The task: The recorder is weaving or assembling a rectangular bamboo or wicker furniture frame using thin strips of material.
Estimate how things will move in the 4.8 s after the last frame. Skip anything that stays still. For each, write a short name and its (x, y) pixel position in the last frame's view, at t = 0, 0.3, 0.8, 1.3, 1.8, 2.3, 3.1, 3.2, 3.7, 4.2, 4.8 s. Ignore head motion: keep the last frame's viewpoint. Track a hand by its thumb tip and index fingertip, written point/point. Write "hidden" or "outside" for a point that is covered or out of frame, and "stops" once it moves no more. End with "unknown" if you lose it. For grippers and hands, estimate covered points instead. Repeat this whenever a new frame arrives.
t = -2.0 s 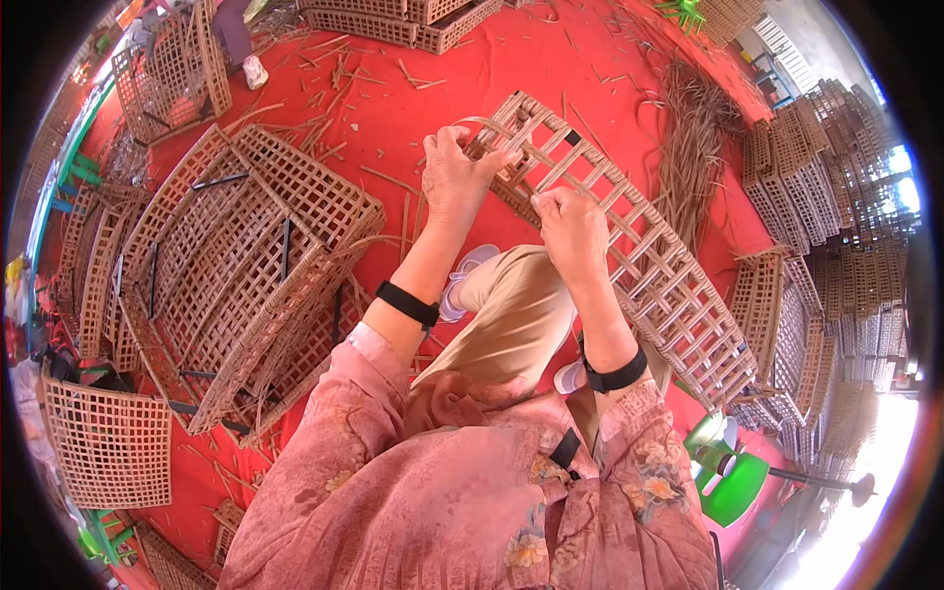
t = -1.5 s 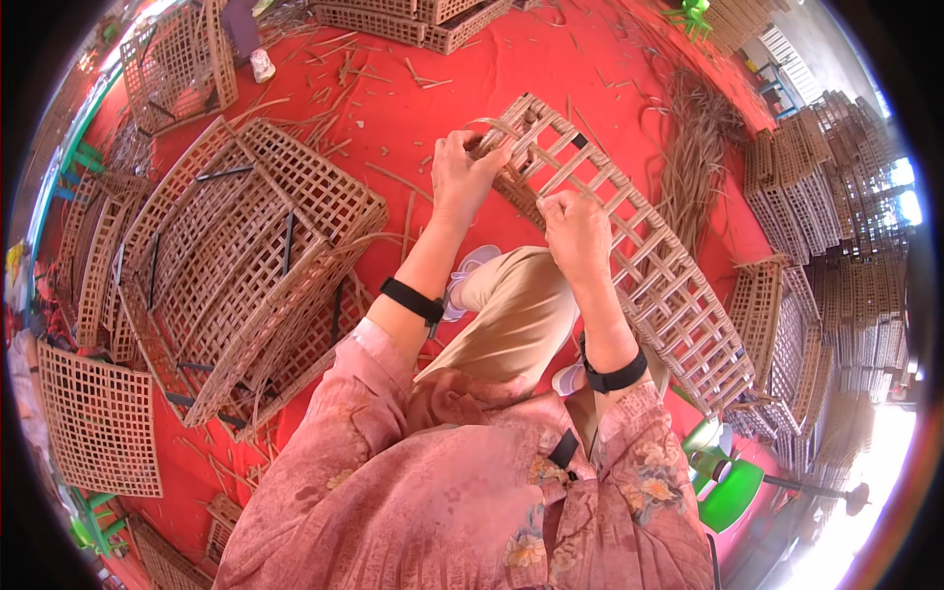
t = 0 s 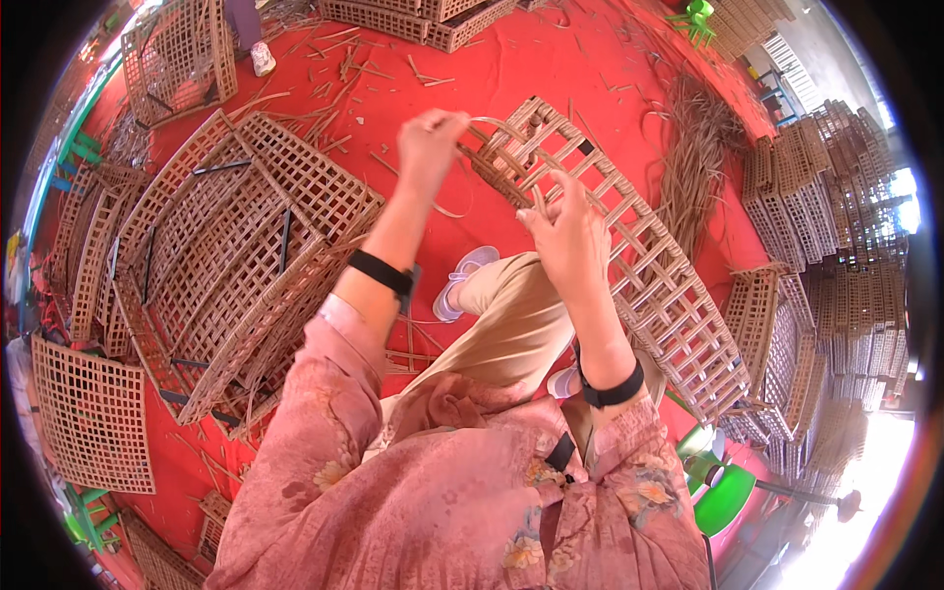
long woven wicker frame: (627, 251) (621, 250) (623, 246) (624, 252) (658, 292) (698, 288) (693, 286) (772, 285) (674, 280) (643, 298) (615, 208)
thin brown wicker strip: (501, 127) (406, 98) (489, 124) (491, 122) (546, 181) hidden hidden hidden hidden hidden hidden
left hand: (464, 116)/(464, 120) (324, 46)/(322, 52) (476, 147)/(480, 132) (487, 144)/(481, 156) (528, 208)/(520, 217) (739, 212)/(748, 205) (466, 255)/(460, 242) (405, 227)/(405, 207) (529, 208)/(515, 168) (621, 219)/(616, 163) (605, 70)/(601, 58)
right hand: (532, 211)/(550, 193) (567, 259)/(583, 223) (508, 211)/(503, 186) (507, 183)/(502, 161) (557, 249)/(556, 234) (782, 274)/(797, 253) (779, 354)/(802, 342) (760, 326)/(778, 313) (532, 284)/(537, 257) (597, 406)/(592, 404) (577, 367)/(570, 368)

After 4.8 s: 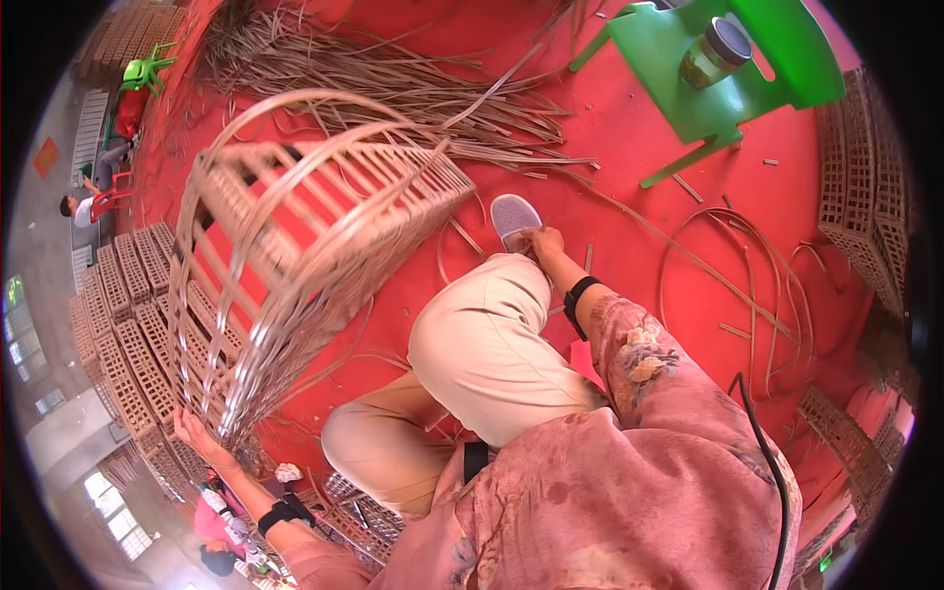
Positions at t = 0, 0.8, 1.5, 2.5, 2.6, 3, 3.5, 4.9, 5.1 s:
long woven wicker frame: (302, 251) (258, 287) (318, 280) (289, 398) (288, 407) (291, 402) (288, 417) (296, 407) (297, 396)
thin brown wicker strip: hidden (801, 255) (773, 205) (573, 219) (558, 220) (534, 182) (554, 278) (383, 253) (411, 222)
left hand: (190, 420)/(184, 405) (187, 457)/(185, 442) (226, 414)/(221, 403) (247, 432)/(242, 419) (248, 436)/(244, 423) (252, 437)/(251, 426) (273, 437)/(235, 425) (336, 304)/(322, 279) (335, 284)/(314, 269)
right hand: (521, 228)/(523, 235) (853, 310)/(852, 318) (810, 159)/(802, 131) (451, 240)/(478, 227) (474, 259)/(501, 248) (448, 209)/(463, 189) (422, 296)/(445, 193) (402, 241)/(430, 198) (439, 187)/(451, 161)

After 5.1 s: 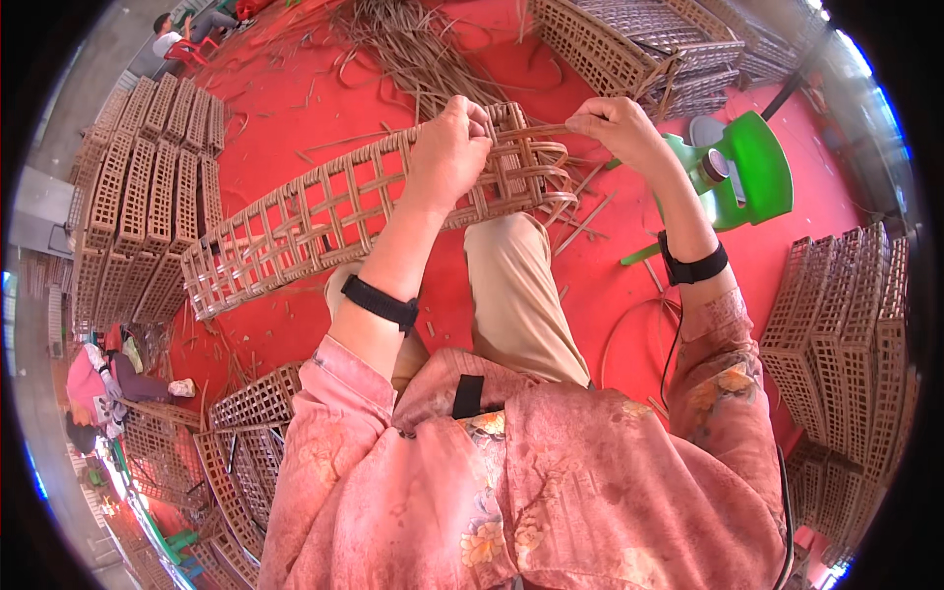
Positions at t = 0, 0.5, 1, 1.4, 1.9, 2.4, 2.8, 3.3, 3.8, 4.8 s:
long woven wicker frame: (369, 201) (363, 202) (358, 206) (357, 208) (359, 212) (352, 216) (353, 213) (354, 214) (330, 228) (331, 228)
thin brown wicker strip: (546, 130) (533, 128) (515, 132) (510, 135) (506, 136) (490, 134) (484, 133) (481, 136) (176, 241) (351, 204)
left hand: (483, 136)/(477, 123) (440, 147)/(450, 143) (426, 151)/(417, 140) (388, 167)/(386, 163) (360, 172)/(356, 164) (344, 187)/(346, 178) (345, 178)/(347, 171) (333, 189)/(328, 180) (96, 293)/(89, 291) (305, 219)/(299, 211)
right hand: (571, 120)/(572, 121) (556, 119)/(557, 122) (543, 126)/(546, 130) (547, 124)/(552, 132) (553, 123)/(557, 129) (545, 114)/(548, 121) (553, 111)/(557, 116) (540, 117)/(548, 121) (247, 195)/(244, 178) (394, 200)/(407, 209)

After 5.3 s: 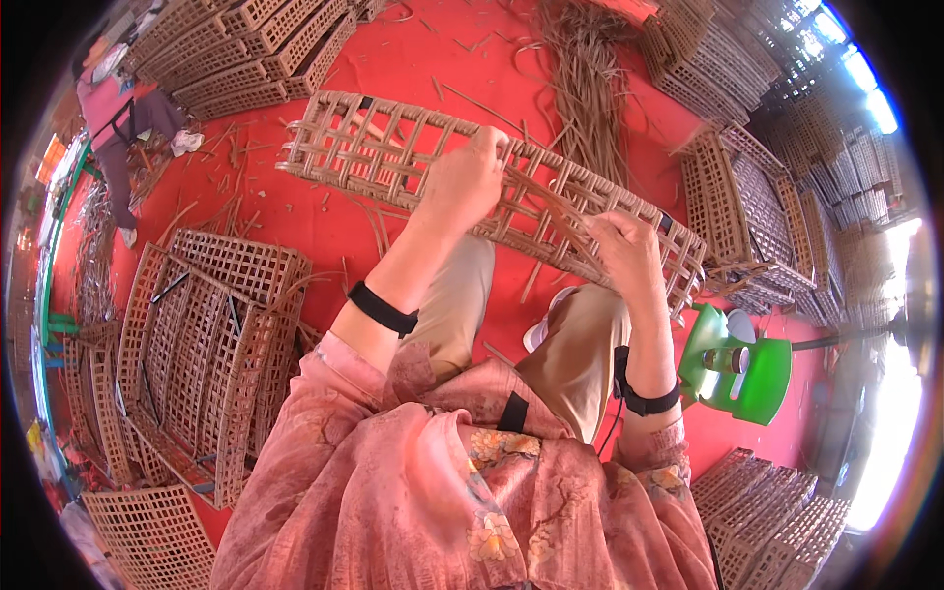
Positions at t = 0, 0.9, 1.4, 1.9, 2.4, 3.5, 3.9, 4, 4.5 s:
long woven wicker frame: (504, 192) (489, 182) (487, 181) (486, 179) (470, 179) (467, 169) stops
thin brown wicker strip: (549, 195) (498, 161) (473, 153) (458, 146) (325, 99) (402, 131) (402, 134) (405, 134) (368, 128)
left hand: (494, 159)/(491, 143) (434, 131)/(429, 124) (405, 126)/(401, 125) (388, 122)/(387, 115) (267, 81)/(265, 81) (373, 128)/(375, 125) (354, 124)/(356, 108) (359, 125)/(360, 115) (327, 120)/(308, 116)
right hand: (590, 221)/(588, 229) (538, 171)/(544, 179) (530, 165)/(531, 172) (517, 168)/(522, 172) (517, 162)/(499, 137) (419, 140)/(424, 150) (425, 140)/(430, 151) (428, 140)/(433, 151) (389, 128)/(399, 134)

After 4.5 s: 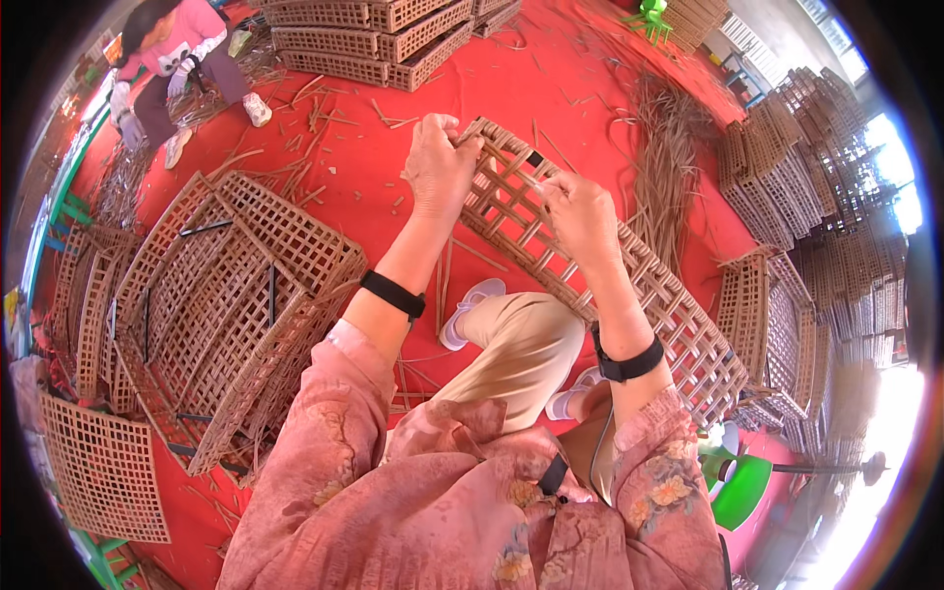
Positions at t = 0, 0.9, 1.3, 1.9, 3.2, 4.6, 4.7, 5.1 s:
long woven wicker frame: (602, 258) (598, 257) (596, 257) (590, 258) (596, 261) (598, 294) (594, 287) (631, 259)
thin brown wicker strip: (516, 171) (512, 154) (513, 156) (495, 149) (496, 152) hidden hidden hidden
left hand: (474, 141)/(454, 127) (476, 141)/(481, 127) (483, 143)/(487, 132) (462, 134)/(464, 126) (472, 124)/(464, 124) (416, 162)/(425, 165) (405, 178)/(414, 180) (551, 184)/(546, 193)
right hand: (542, 184)/(544, 192) (542, 177)/(542, 184) (541, 177)/(545, 188) (529, 178)/(538, 189) (527, 172)/(540, 185) (438, 281)/(436, 249) (440, 303)/(436, 269) (603, 319)/(635, 270)

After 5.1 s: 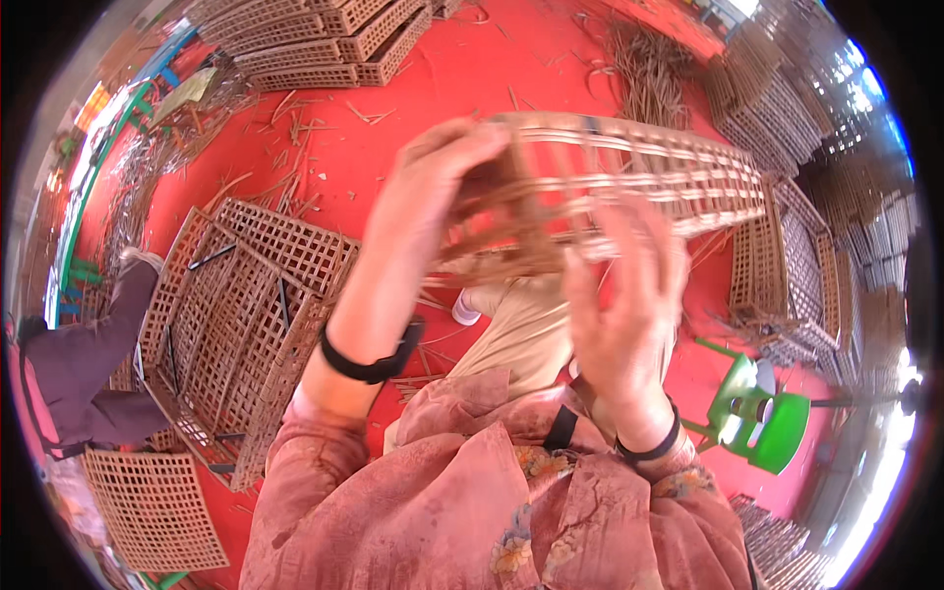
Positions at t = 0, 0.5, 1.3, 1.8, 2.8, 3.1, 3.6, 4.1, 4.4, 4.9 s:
long woven wicker frame: (597, 192) (650, 236) (666, 251) (661, 271) (536, 275) (536, 263) (543, 266) (548, 266) (542, 258) (553, 266)
left hand: (500, 134)/(500, 145) (734, 164)/(721, 164) (414, 188)/(407, 185) (540, 200)/(546, 159) (368, 239)/(377, 220) (360, 217)/(369, 202) (409, 236)/(419, 203) (409, 230)/(420, 203) (407, 220)/(419, 198) (453, 230)/(471, 200)
right hand: (582, 259)/(600, 200) (792, 248)/(811, 210) (798, 306)/(823, 281) (498, 290)/(548, 214) (402, 249)/(400, 220) (389, 224)/(401, 211) (470, 234)/(467, 203) (453, 227)/(458, 204) (443, 212)/(466, 203) (519, 236)/(524, 203)

